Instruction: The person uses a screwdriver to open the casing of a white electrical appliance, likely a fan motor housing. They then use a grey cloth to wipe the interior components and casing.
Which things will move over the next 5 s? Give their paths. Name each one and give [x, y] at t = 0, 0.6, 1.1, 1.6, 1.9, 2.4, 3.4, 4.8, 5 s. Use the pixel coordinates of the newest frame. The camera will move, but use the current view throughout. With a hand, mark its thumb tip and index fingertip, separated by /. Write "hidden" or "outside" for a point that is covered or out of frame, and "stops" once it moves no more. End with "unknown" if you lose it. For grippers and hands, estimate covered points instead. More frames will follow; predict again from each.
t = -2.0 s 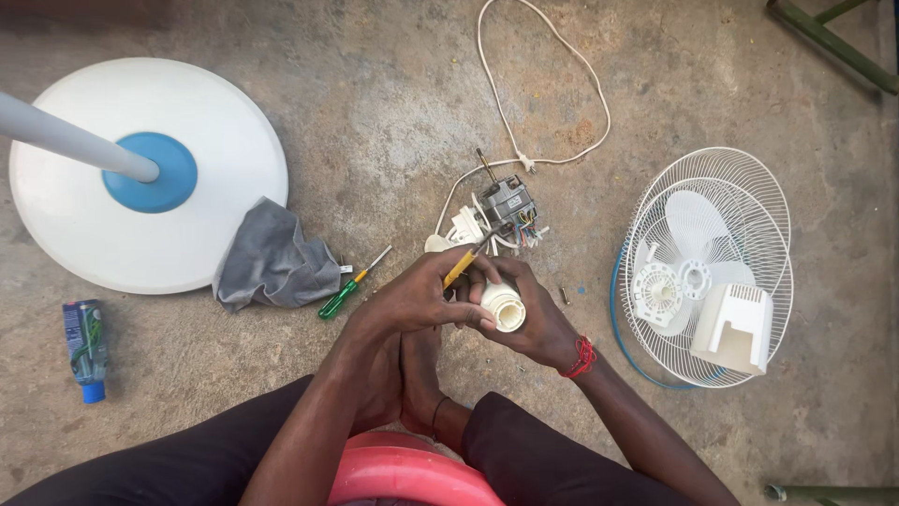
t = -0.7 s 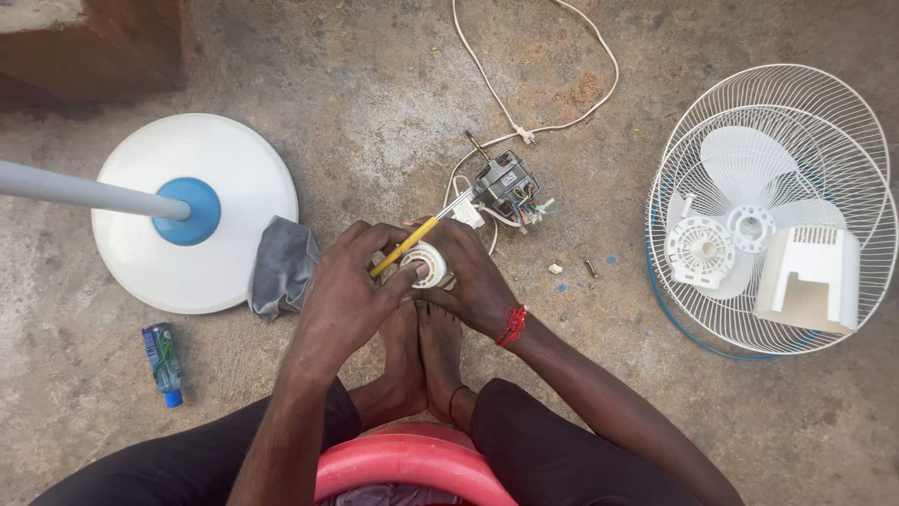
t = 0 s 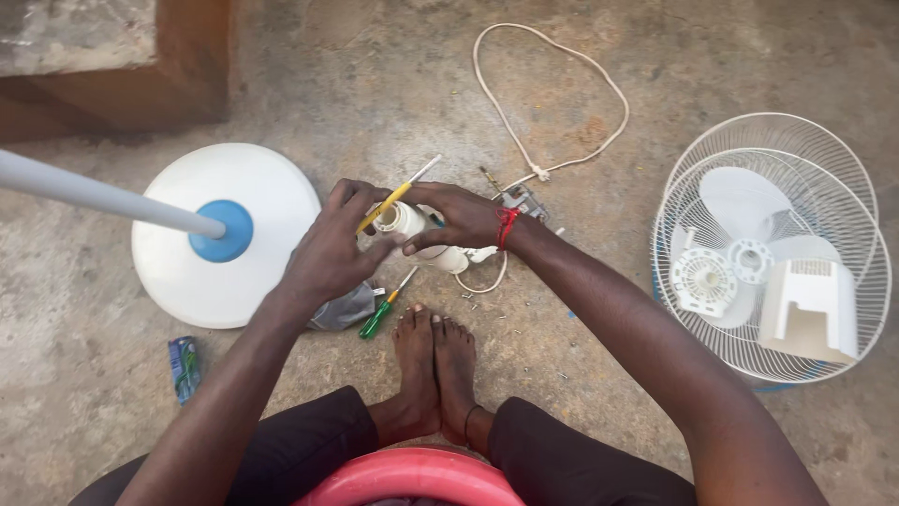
white plastic fan switch casing: [421, 236] [401, 227] [389, 241] [379, 267] [378, 265] [379, 270] [401, 289] [392, 281] [389, 290]
long yellow screwdriver with green handle: [385, 205] [369, 207] [361, 227] [297, 259] [304, 257] [309, 256] [355, 280] [372, 264] [372, 264]
left hand: [398, 238]/[389, 193] [386, 226]/[373, 197] [388, 273]/[362, 232] [304, 301]/[294, 256] [314, 305]/[301, 256] [319, 296]/[306, 255] [354, 333]/[345, 280] [375, 315]/[361, 273] [377, 308]/[362, 280]
right hand: [405, 255]/[386, 201] [392, 248]/[392, 196] [392, 273]/[389, 219] [473, 255]/[470, 236] [494, 244]/[477, 218] [478, 258]/[464, 242] [485, 275]/[467, 248] [459, 270]/[453, 245] [460, 283]/[449, 255]

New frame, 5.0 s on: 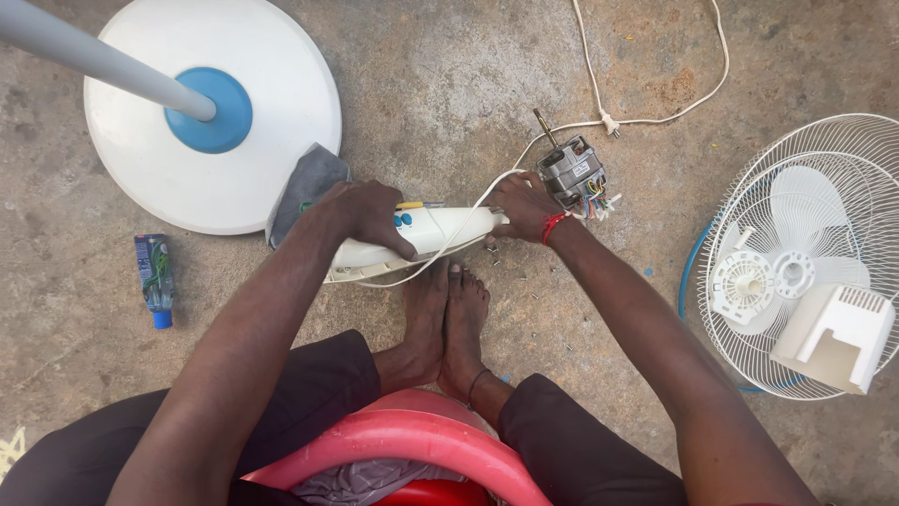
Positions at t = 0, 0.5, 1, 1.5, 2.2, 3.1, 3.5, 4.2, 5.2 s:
white plastic fan switch casing: [414, 236] [397, 223] [405, 195] [404, 182] [407, 154] [406, 171] [402, 171] [398, 154] [440, 123]
long yellow screwdriver with green handle: [405, 205] [395, 170] [320, 188] [314, 172] [353, 211] [432, 253] [428, 253] [422, 243] [455, 204]
left hand: [406, 259]/[386, 220] [411, 188]/[379, 198] [289, 148]/[327, 154] [337, 160]/[324, 148] [355, 191]/[342, 159] [447, 201]/[423, 190] [437, 204]/[428, 194] [439, 205]/[430, 188] [462, 128]/[431, 135]
right hand: [490, 243]/[484, 208] [470, 234]/[466, 211] [470, 232]/[469, 202] [466, 226]/[470, 192] [472, 212]/[474, 177] [459, 206]/[468, 201] [454, 214]/[468, 198] [459, 223]/[471, 191] [481, 135]/[484, 161]

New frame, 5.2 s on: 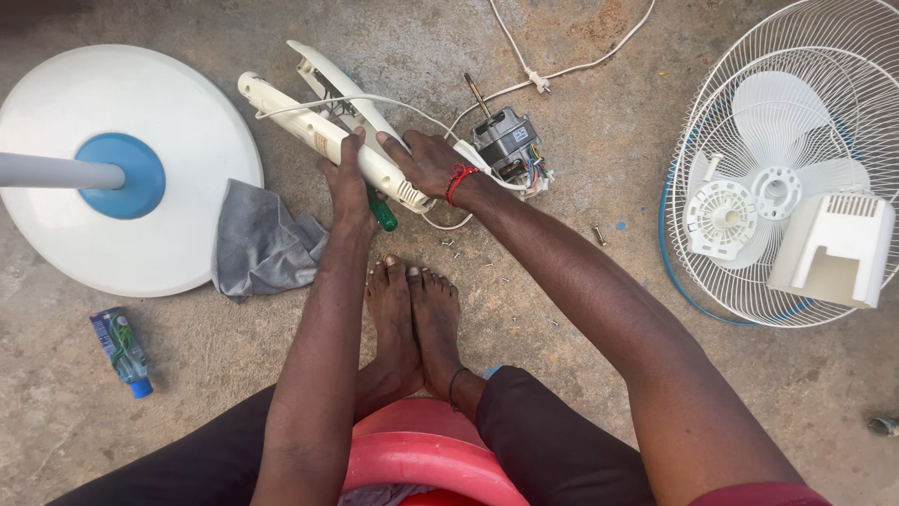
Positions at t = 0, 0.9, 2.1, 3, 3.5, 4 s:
white plastic fan switch casing: [337, 134] [335, 144] [308, 207] [322, 224] [319, 199] [321, 211]
long yellow screwdriver with green handle: [379, 211] [358, 241] [377, 288] [378, 294] [373, 296] [369, 298]
left hand: [356, 134]/[339, 146] [341, 186]/[347, 170] [377, 253]/[310, 239] [381, 267]/[322, 245] [368, 254]/[329, 236] [356, 257]/[325, 244]
right hand: [379, 136]/[401, 159] [397, 145]/[402, 153] [382, 201]/[382, 184] [393, 164]/[397, 157] [408, 170]/[403, 152] [390, 171]/[391, 146]

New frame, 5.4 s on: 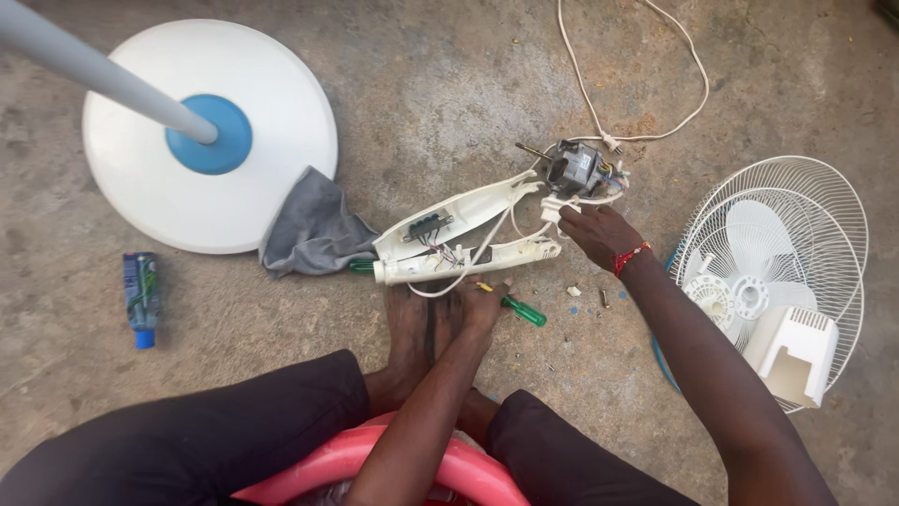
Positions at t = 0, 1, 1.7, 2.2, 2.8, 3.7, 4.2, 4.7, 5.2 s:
white plastic fan switch casing: [461, 236] hidden [453, 244] [466, 245] [468, 234] [452, 212] [464, 224] [471, 229] [451, 225]
long yellow screwdriver with green handle: [508, 301] hidden [389, 328] stops
grey cloth: [312, 228] [312, 228] [338, 227] [365, 140] [404, 237] [384, 243] [442, 210] [482, 203] [350, 128]
left hand: [506, 286]/[483, 279] [497, 207]/[501, 193] [323, 251]/[284, 237] [309, 98]/[308, 105] [371, 231]/[373, 218] [372, 217]/[363, 213] [407, 189]/[409, 183] [435, 200]/[434, 184] [268, 150]/[279, 134]
right hand: [576, 236]/[562, 224] [437, 263]/[433, 227] [500, 249]/[496, 239] [525, 315]/[516, 298] [514, 281]/[512, 259] [501, 244]/[508, 242] [520, 244]/[528, 245] [509, 244]/[498, 232] [488, 251]/[488, 238]

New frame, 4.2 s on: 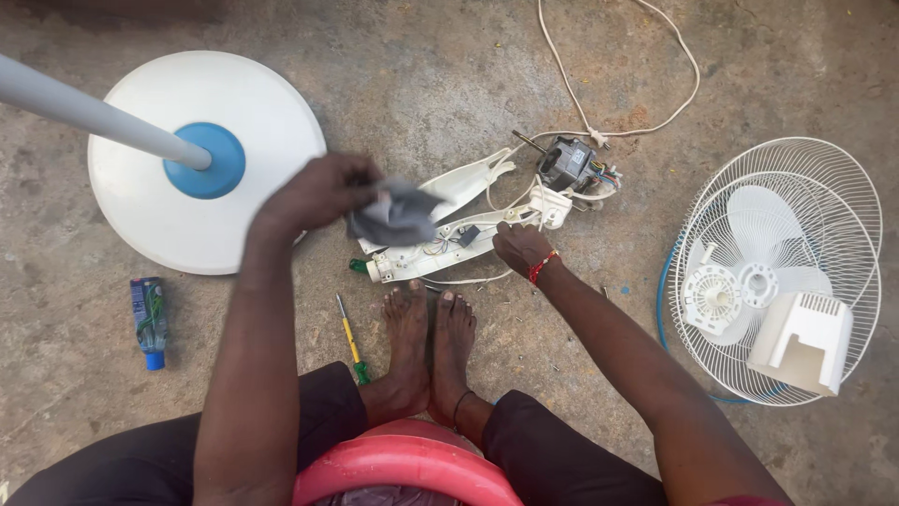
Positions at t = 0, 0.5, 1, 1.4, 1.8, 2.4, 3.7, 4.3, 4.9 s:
white plastic fan switch casing: [447, 228] [451, 232] [431, 229] [434, 228] [437, 230] [430, 234] [433, 234] [438, 226] [443, 225]
grey cloth: [396, 214] [439, 205] [307, 140] [280, 113] [369, 245] [375, 145] [371, 262] [328, 216] [492, 250]
left hand: [375, 196]/[378, 190] [408, 205]/[406, 189] [231, 166]/[244, 151] [242, 165]/[235, 136] [350, 189]/[337, 175] [345, 179]/[342, 180] [381, 282]/[358, 249] [331, 219]/[323, 206] [484, 257]/[489, 254]
right hand: [504, 244]/[512, 244] [490, 245]/[478, 234] [470, 253]/[470, 240] [468, 250]/[469, 239] [469, 261]/[468, 246] [470, 266]/[467, 251] [483, 260]/[478, 249] [522, 276]/[522, 256] [549, 263]/[542, 250]

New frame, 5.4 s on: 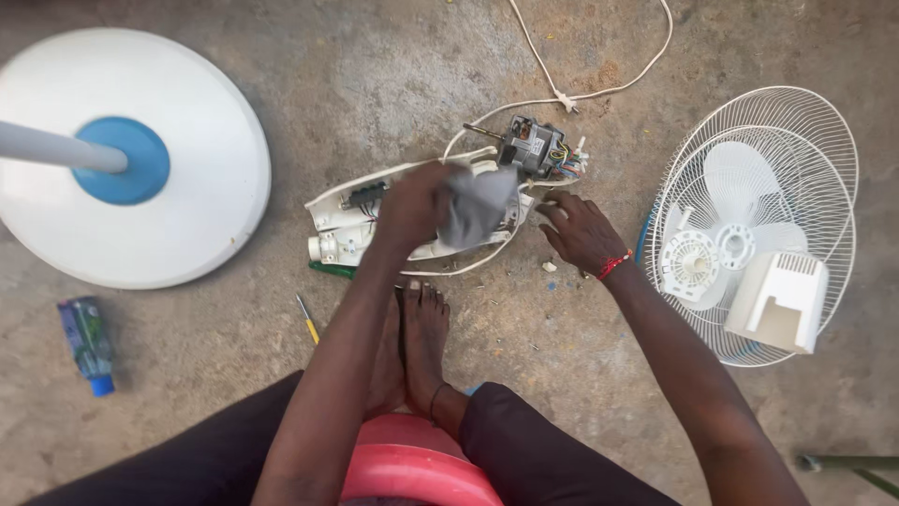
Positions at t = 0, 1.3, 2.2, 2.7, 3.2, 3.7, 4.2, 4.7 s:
white plastic fan switch casing: [382, 222] [406, 210] [408, 213] [402, 219] [407, 221] [400, 219] [399, 224] [410, 226]
grey cloth: [478, 204] [470, 209] [476, 197] [499, 113] [616, 44] [442, 263] [409, 251] [528, 251]
left hand: [445, 191]/[458, 178] [344, 223]/[326, 224] [368, 238]/[336, 203] [343, 235]/[327, 213] [347, 246]/[330, 218] [351, 246]/[334, 218] [346, 247]/[329, 219] [354, 244]/[339, 216]
right hand: [543, 230]/[540, 212] [483, 222]/[482, 198] [481, 173]/[487, 153] [499, 161]/[482, 159] [487, 216]/[462, 200] [502, 245]/[480, 240] [460, 223]/[450, 229] [526, 224]/[511, 221]

